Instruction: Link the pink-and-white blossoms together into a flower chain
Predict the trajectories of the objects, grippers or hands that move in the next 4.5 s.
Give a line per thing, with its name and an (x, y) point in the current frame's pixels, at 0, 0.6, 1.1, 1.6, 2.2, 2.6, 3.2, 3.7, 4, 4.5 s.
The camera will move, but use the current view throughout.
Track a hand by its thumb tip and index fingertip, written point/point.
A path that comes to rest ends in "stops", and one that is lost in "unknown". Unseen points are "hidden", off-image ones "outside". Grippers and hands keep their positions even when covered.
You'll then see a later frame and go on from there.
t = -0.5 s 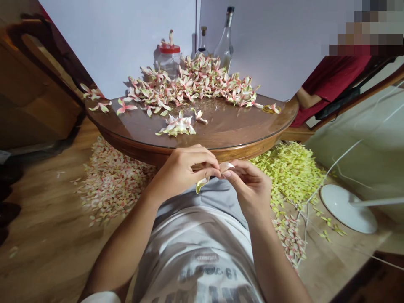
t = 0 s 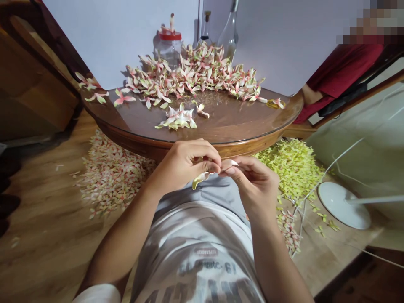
pink-and-white blossom: (215, 172) (218, 170) (218, 170) (221, 166) (221, 169) (222, 169) (211, 168) (213, 170) (215, 169) (215, 172)
left hand: (223, 169)/(220, 172) (225, 169)/(220, 171) (220, 167)/(220, 173) (214, 166)/(216, 174) (216, 170)/(218, 173) (220, 172)/(218, 173) (195, 163)/(198, 171) (211, 172)/(208, 171) (209, 172)/(212, 167) (207, 179)/(210, 181)
right hand: (224, 169)/(227, 165) (226, 169)/(228, 163) (224, 170)/(223, 165) (222, 170)/(223, 164) (220, 170)/(229, 153) (221, 172)/(229, 158) (221, 165)/(235, 160) (213, 171)/(224, 155) (214, 169)/(228, 151) (213, 170)/(228, 158)

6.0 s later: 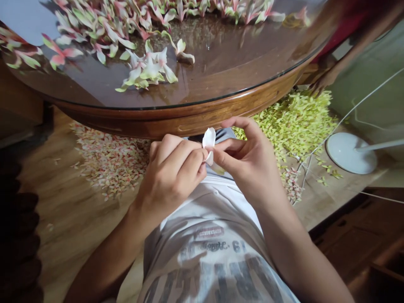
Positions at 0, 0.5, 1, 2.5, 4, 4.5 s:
pink-and-white blossom: (209, 147) (206, 155) (206, 163) (215, 196) (227, 190) (198, 205)
left hand: (204, 160)/(206, 163) (199, 164)/(203, 164) (198, 172)/(208, 168) (211, 216)/(213, 210) (204, 215)/(210, 211) (202, 203)/(211, 208)
right hand: (209, 150)/(226, 129) (206, 150)/(225, 137) (206, 162)/(209, 147) (218, 206)/(209, 194) (232, 180)/(236, 175) (225, 212)/(218, 203)

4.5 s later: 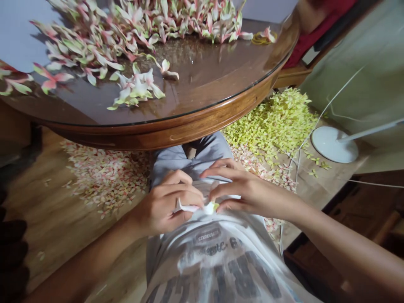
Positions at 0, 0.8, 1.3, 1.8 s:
pink-and-white blossom: (193, 207) (190, 172) (170, 143) (132, 115)
pink-and-white blossom: (213, 207) (211, 193) (213, 208) (216, 186)
left hand: (196, 205)/(204, 209) (199, 176)/(206, 179) (168, 140)/(175, 147) (136, 118)/(141, 114)
right hand: (218, 211)/(210, 203) (204, 208)/(201, 206) (205, 227)/(211, 237) (216, 195)/(215, 195)

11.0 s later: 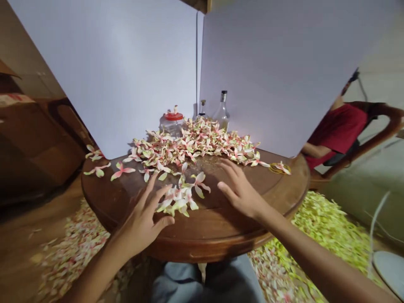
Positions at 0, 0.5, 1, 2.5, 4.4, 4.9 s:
small bunch of pink-and-white blossoms: (178, 199) (194, 194) (190, 196) hidden hidden hidden
pink-and-white blossom: (199, 183) (207, 184) (215, 184) (224, 177) stops
left hand: (171, 211)/(171, 188) (193, 202)/(196, 184) (181, 198)/(191, 199) unknown
right hand: (217, 184)/(215, 166) (194, 202)/(192, 174) (215, 191)/(210, 183) outside (207, 148)/(205, 140) unknown

